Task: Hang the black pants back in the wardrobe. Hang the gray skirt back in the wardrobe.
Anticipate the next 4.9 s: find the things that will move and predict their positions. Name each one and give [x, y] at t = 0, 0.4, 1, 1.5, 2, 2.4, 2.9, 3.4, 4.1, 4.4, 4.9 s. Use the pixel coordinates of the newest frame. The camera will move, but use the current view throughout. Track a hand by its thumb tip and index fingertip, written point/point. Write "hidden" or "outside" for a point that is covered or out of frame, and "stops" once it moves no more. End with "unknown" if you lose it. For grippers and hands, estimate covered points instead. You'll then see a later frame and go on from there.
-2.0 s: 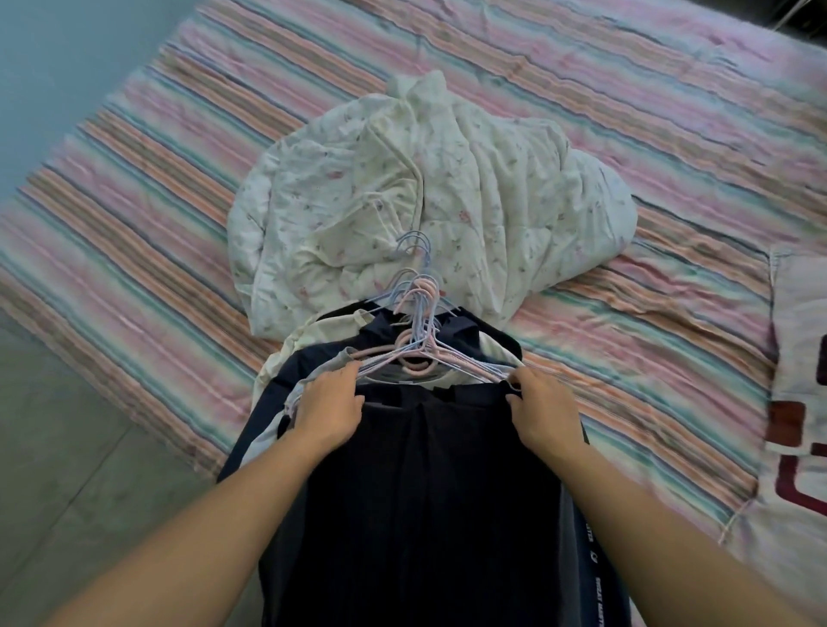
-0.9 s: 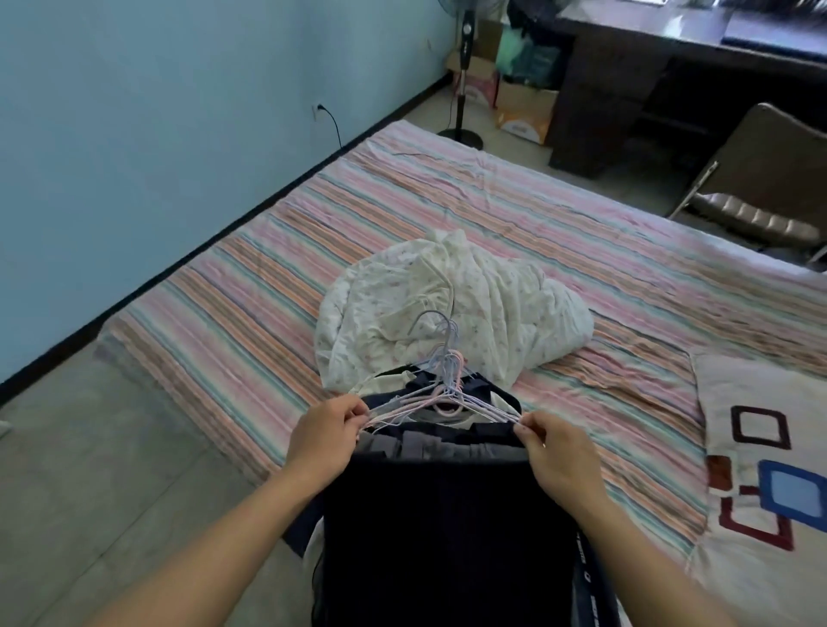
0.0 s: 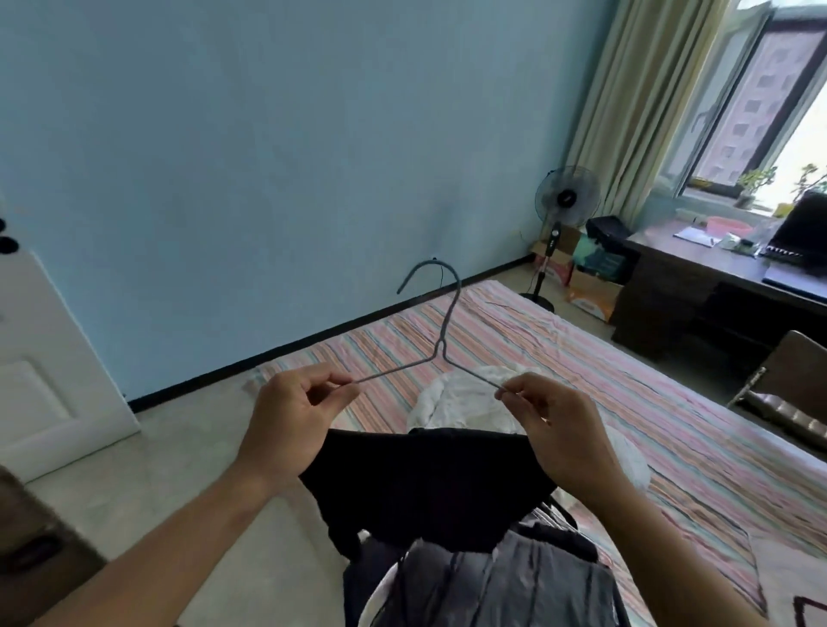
black pants on blue hanger: [429, 491] [339, 524] outside hidden hidden hidden hidden hidden hidden hidden hidden
left hand: [361, 389]/[359, 394] [249, 369]/[243, 360] outside unknown
right hand: [502, 396]/[497, 399] [394, 351]/[404, 366] outside unknown

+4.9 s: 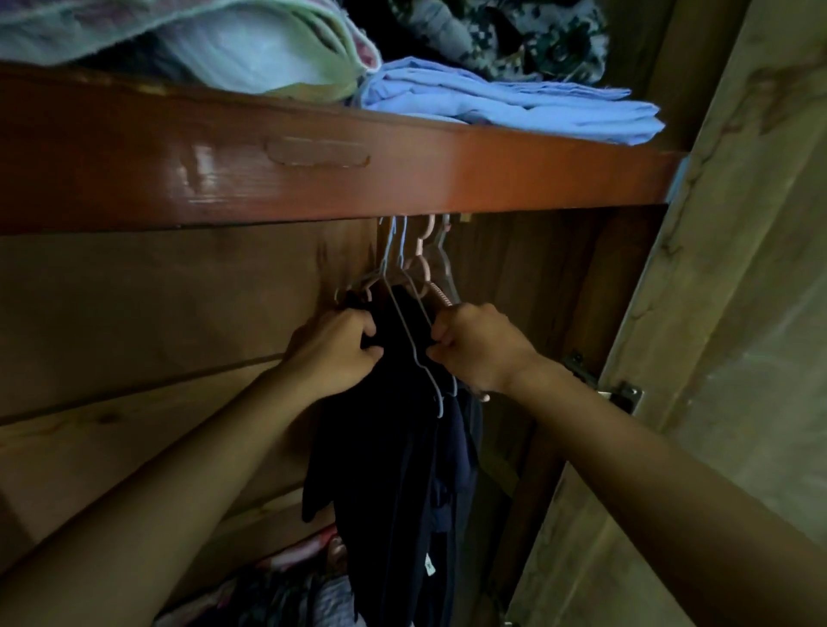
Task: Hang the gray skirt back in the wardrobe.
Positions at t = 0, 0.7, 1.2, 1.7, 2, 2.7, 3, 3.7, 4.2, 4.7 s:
left hand: [383, 343]/[375, 326] [470, 483]/[467, 454] outside/[657, 570] outside unknown
right hand: [434, 349]/[435, 341] [602, 511]/[598, 480] outside outside unknown

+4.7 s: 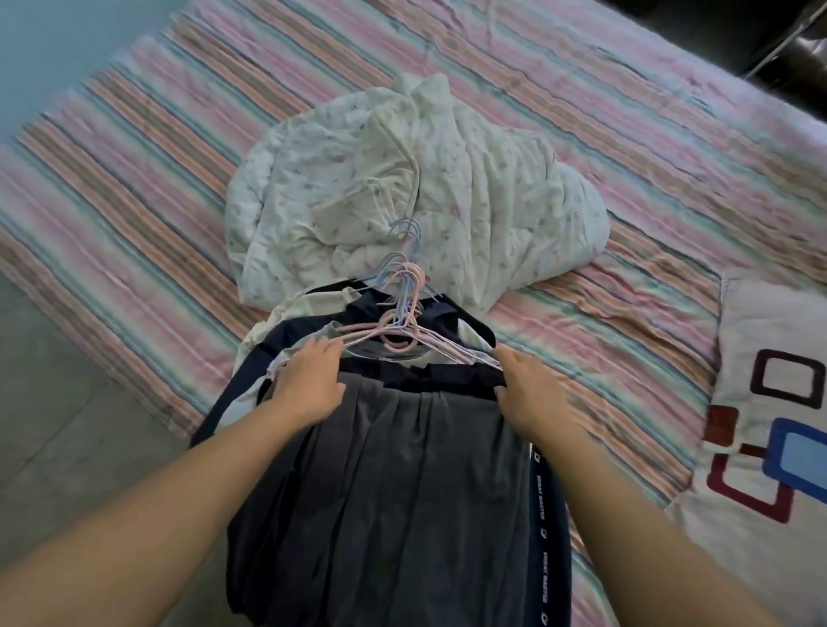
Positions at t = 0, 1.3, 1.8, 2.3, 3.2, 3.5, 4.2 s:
gray skirt on pink hanger: [381, 511] [376, 538] outside outside hidden hidden hidden
left hand: [345, 381]/[339, 350] [296, 419]/[302, 424] [32, 607]/[46, 612] unknown
right hand: [502, 387]/[495, 357] [507, 463]/[490, 462] [425, 626]/outside unknown

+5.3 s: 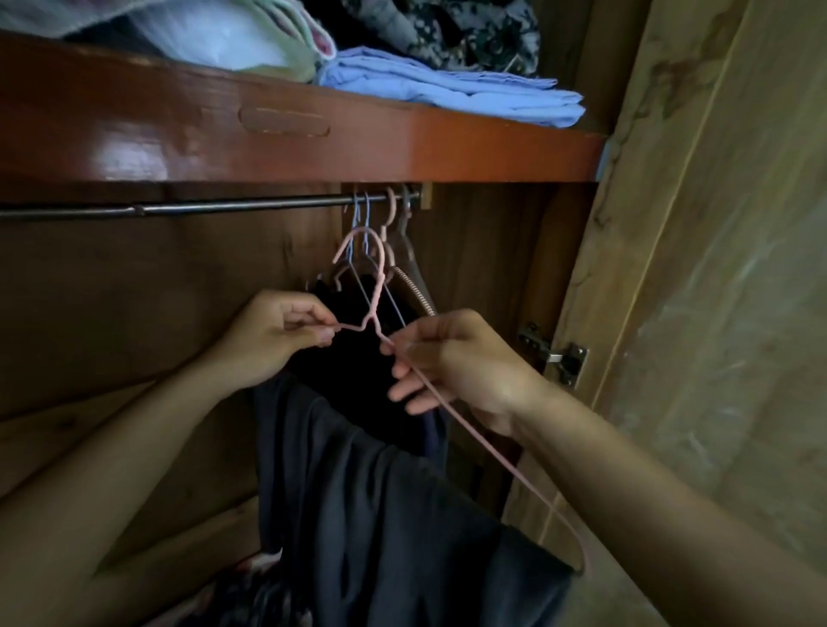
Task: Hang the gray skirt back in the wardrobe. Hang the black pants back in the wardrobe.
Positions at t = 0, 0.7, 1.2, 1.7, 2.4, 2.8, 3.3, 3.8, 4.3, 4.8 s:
gray skirt on pink hanger: [394, 530] [354, 473] [348, 444] [331, 444] [347, 469] [347, 469] [347, 469] [347, 469] hidden hidden
left hand: [329, 334]/[335, 332] [264, 287]/[259, 215] [257, 279]/[245, 207] [252, 279]/[249, 214] [316, 305]/[315, 277] [358, 322]/[361, 297] [521, 415]/[539, 365] outside/[780, 531] outside unknown
right hand: [400, 345]/[385, 357] [340, 288]/[335, 272] [350, 249]/[344, 247] [340, 267]/[336, 258] [369, 304]/[362, 305] [444, 339]/[413, 333] [590, 450]/[568, 422] outside unknown

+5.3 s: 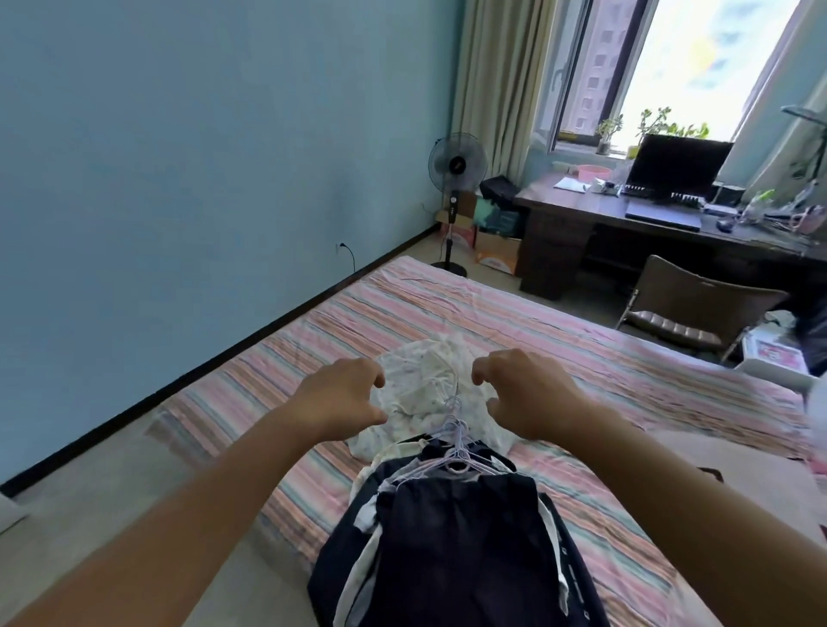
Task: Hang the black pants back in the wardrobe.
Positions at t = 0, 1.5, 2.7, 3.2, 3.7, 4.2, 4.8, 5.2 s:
black pants with gray trim on blue hanger: [463, 556] [464, 538] [462, 542] [463, 538] [439, 513] [390, 490] [249, 542] outside
left hand: [392, 412]/[385, 377] [429, 464]/[424, 457] [424, 464]/[422, 467] [409, 455]/[409, 459] [381, 416]/[387, 419] [345, 341]/[329, 355] [115, 356]/[117, 354] outside
right hand: [497, 393]/[476, 380] [508, 447]/[504, 441] [505, 460]/[504, 465] [511, 455]/[506, 455] [497, 420]/[493, 426] [471, 345]/[461, 344] [284, 303]/[284, 310] [33, 366]/[28, 387]

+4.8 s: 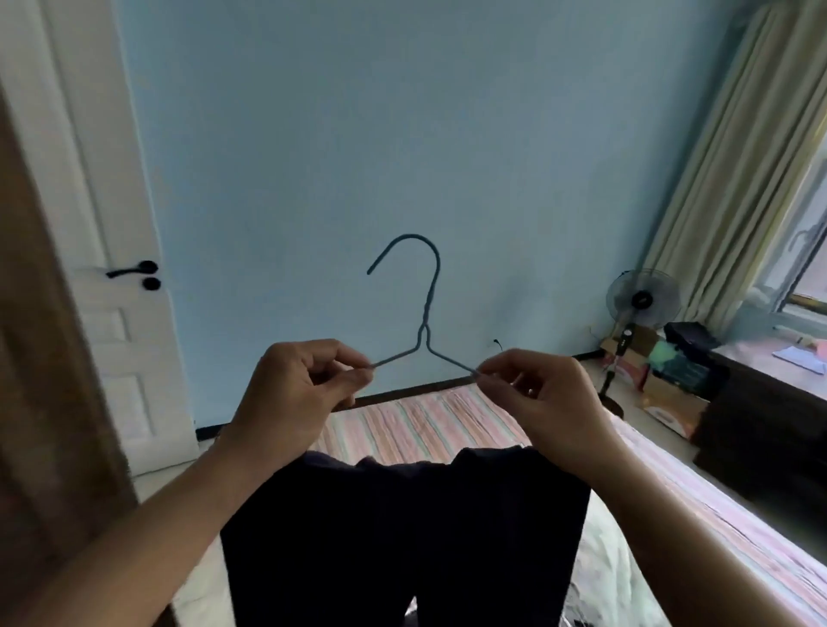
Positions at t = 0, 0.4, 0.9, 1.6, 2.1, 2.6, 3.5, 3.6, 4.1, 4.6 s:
black pants with gray trim on blue hanger: [407, 540] [307, 576] outside hidden hidden hidden hidden hidden hidden hidden
left hand: [370, 372]/[374, 372] [211, 390]/[214, 386] outside unknown
right hand: [476, 378]/[477, 382] [349, 363]/[348, 373] outside unknown

